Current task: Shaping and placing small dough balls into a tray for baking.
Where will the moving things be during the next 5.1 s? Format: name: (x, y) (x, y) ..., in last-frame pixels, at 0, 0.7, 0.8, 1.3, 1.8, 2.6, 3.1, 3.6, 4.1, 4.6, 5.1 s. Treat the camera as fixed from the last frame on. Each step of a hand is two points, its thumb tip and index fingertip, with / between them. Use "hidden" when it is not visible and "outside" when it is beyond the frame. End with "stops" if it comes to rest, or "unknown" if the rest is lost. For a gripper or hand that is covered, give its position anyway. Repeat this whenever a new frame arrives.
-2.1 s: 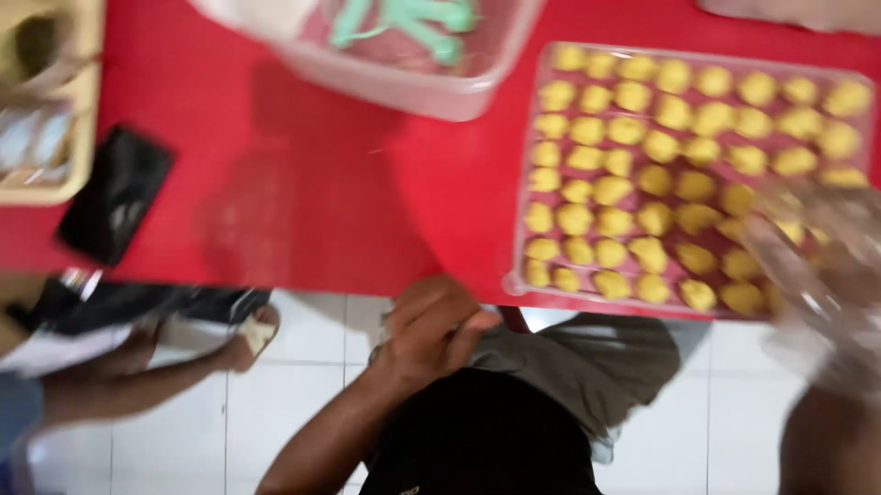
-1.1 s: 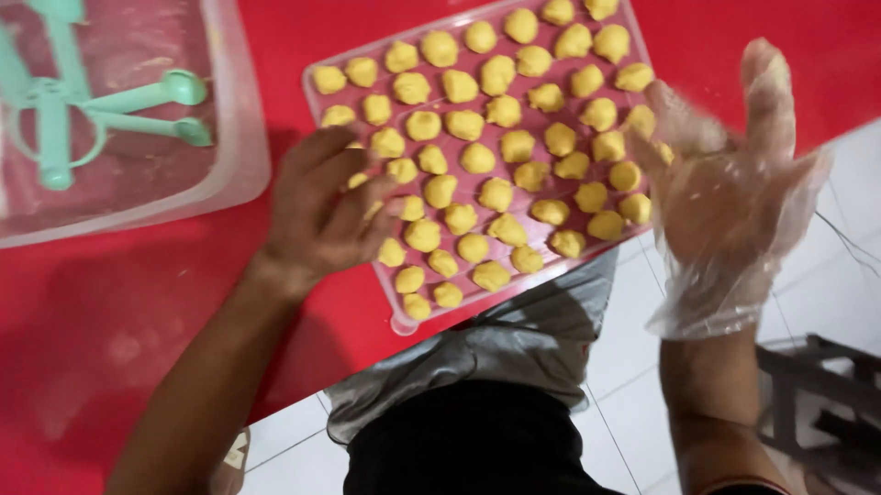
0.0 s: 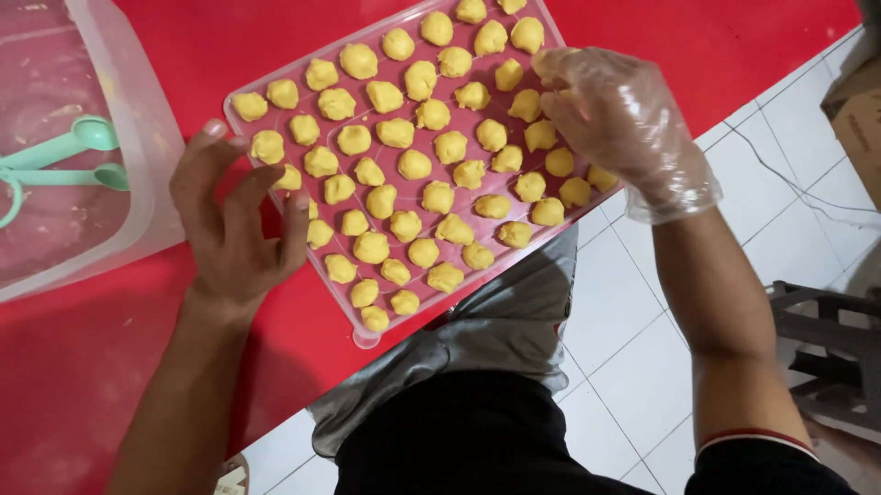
yellow dough ball: (381, 201) (381, 201) (381, 201) (381, 201) (381, 201) (381, 201) (391, 202) (488, 210) (471, 214) (452, 219) (430, 224)
left hand: (297, 190)/(272, 174) (305, 185)/(252, 153) (303, 186)/(250, 152) (298, 181)/(241, 146) (283, 182)/(225, 143) (272, 190)/(227, 148) (271, 192)/(237, 151) (277, 184)/(246, 147) (282, 176)/(254, 145) stops
right hand: (551, 80)/(540, 58) (474, 161)/(467, 157) (417, 190)/(410, 188) (415, 173)/(378, 174) (355, 160)/(327, 164) (358, 178)/(346, 168) (377, 207)/(392, 185) (545, 144)/(508, 160) (486, 181)/(468, 194) (457, 193)/(428, 202) (453, 232)/(440, 200)

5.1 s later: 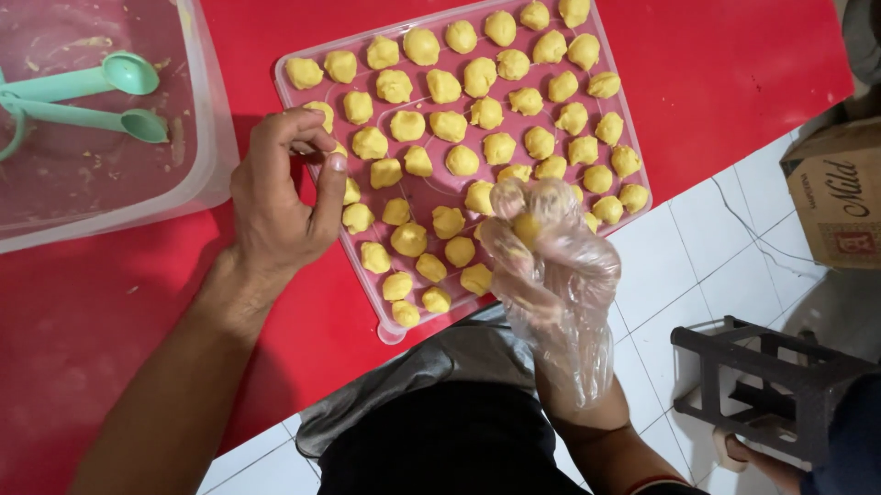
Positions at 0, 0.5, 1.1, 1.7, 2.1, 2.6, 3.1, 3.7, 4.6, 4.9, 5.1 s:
yellow dough ball: (526, 228) hidden hidden hidden (487, 225) (496, 230) (441, 201) (430, 199) stops
yellow dough ball: (303, 73) (303, 73) (303, 73) (303, 73) (303, 73) (303, 73) (303, 73) (303, 73) (288, 75) outside outside
left hand: (333, 153)/(320, 122) (333, 151)/(321, 123) (331, 152)/(324, 127) (331, 154)/(324, 132) (332, 157)/(327, 134) (333, 156)/(326, 133) (332, 158)/(327, 134) (327, 165)/(325, 145) (312, 182)/(326, 184) (313, 180)/(327, 182) (317, 175)/(329, 175)
right hand: (535, 238)/(541, 204) (531, 232)/(540, 197) (553, 219)/(551, 253) (525, 233)/(521, 246) (488, 258)/(496, 202) (482, 227)/(479, 192) (438, 204)/(428, 174) (443, 120)/(434, 109) (289, 65)/(263, 78) outside outside

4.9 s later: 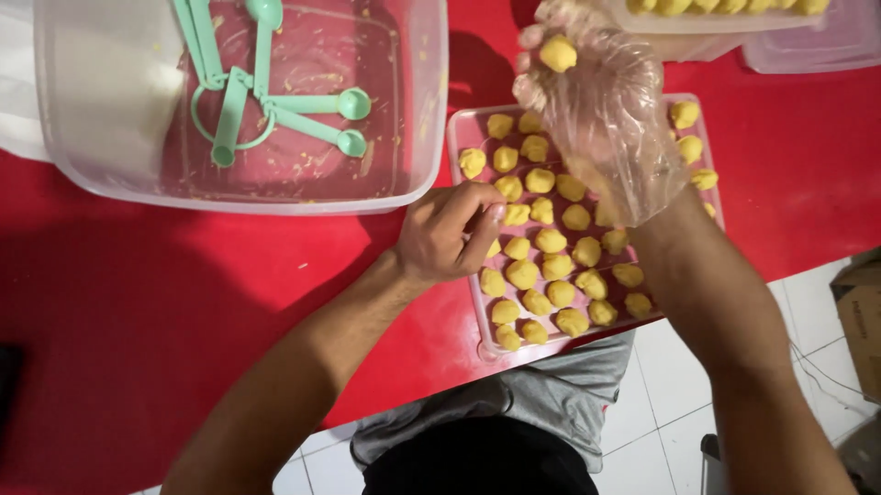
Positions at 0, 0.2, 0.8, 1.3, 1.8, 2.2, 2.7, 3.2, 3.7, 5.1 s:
yellow dough ball: (557, 55) (583, 69) (574, 82) (514, 110) (473, 129) stops
yellow dough ball: (472, 162) (472, 162) (472, 162) (472, 162) (472, 162) (472, 162) (472, 162) (472, 162) (472, 162) (497, 142)
right hand: (551, 36)/(556, 24) (584, 12)/(588, 71) (569, 46)/(543, 71) (520, 98)/(527, 88) (489, 116)/(461, 108) (477, 106)/(463, 106) (678, 43)/(671, 42) (571, 117)/(564, 95) (524, 104)/(513, 91) (493, 143)/(479, 134)

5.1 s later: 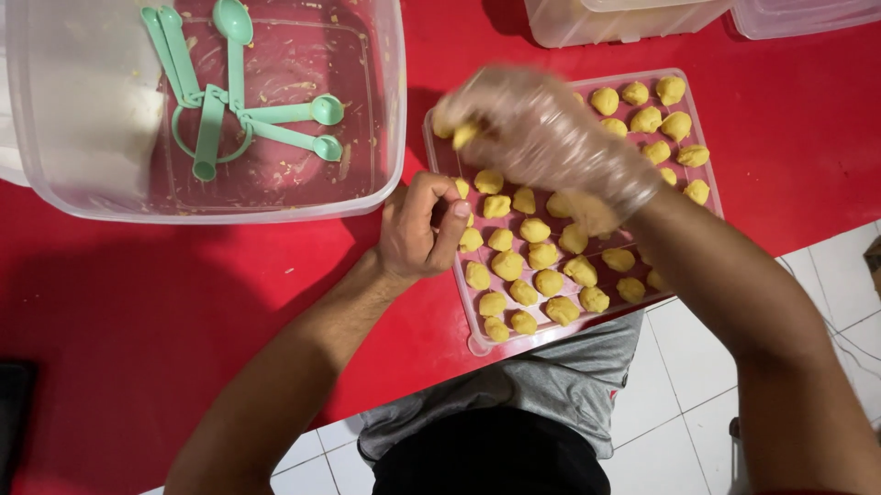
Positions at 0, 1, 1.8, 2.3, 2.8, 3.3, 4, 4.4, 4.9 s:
yellow dough ball: (465, 135) hidden (527, 87) (519, 81) (538, 69) (550, 70) (566, 71) (540, 69) (480, 139)
right hand: (461, 136)/(443, 128) (548, 42)/(542, 61) (495, 87)/(493, 81) (485, 95)/(506, 90) (511, 89)/(517, 57) (578, 16)/(556, 61) (551, 35)/(556, 83) (526, 63)/(525, 47) (476, 123)/(459, 106)

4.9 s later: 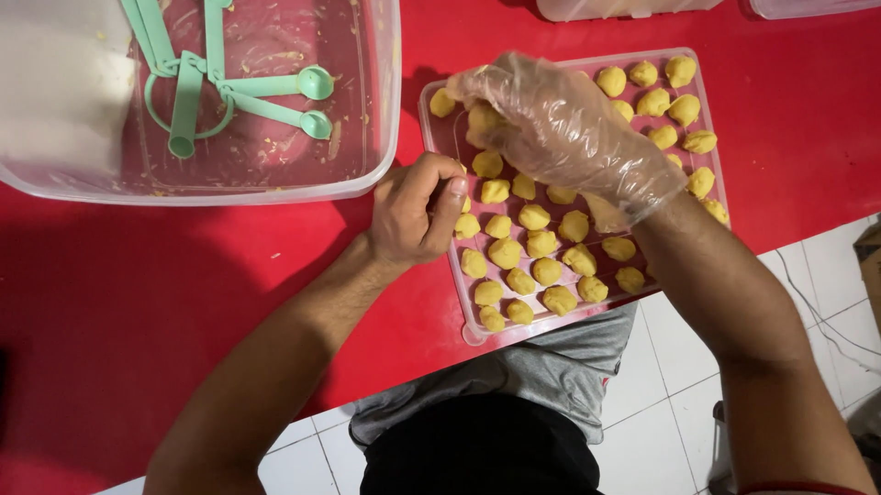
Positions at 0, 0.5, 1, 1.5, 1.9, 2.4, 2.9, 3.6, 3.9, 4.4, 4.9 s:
yellow dough ball: (482, 120) (454, 139) stops
yellow dough ball: (461, 168) (461, 168) (461, 168) (498, 132) (533, 97) (586, 46) (579, 86) (540, 84) (563, 97) (562, 99) (562, 116)
right hand: (479, 102)/(460, 82) (461, 113)/(446, 105) (451, 112)/(444, 115) (497, 161)/(495, 150) (462, 158)/(467, 158) (627, 26)/(607, 11) (574, 44)/(558, 58) (504, 112)/(516, 67) (557, 48)/(538, 111) (555, 41)/(546, 103) (555, 96)/(572, 124)

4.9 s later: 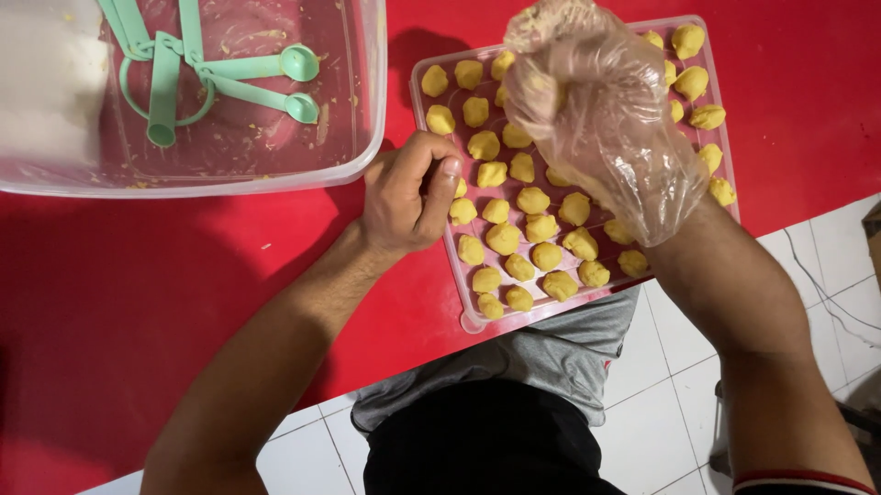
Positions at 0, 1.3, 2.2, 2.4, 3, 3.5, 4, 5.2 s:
yellow dough ball: (557, 94) (543, 94) (557, 74) (532, 77) (539, 102) hidden hidden hidden
large clear plastic tub: (172, 63) (172, 63) (172, 63) (172, 63) (172, 63) (172, 63) (172, 63) (181, 45)
left hand: (448, 158)/(452, 169) (447, 159)/(452, 169) (448, 158)/(451, 170) (448, 158)/(452, 169) (447, 157)/(453, 167) (448, 154)/(448, 141) (488, 182)/(473, 122) (298, 116)/(281, 109)
right hand: (549, 72)/(568, 102) (528, 88)/(525, 70) (557, 14)/(525, 101) (495, 92)/(503, 82) (488, 85)/(512, 106) (516, 137)/(528, 114) (648, 231)/(606, 216) (590, 288)/(584, 287)

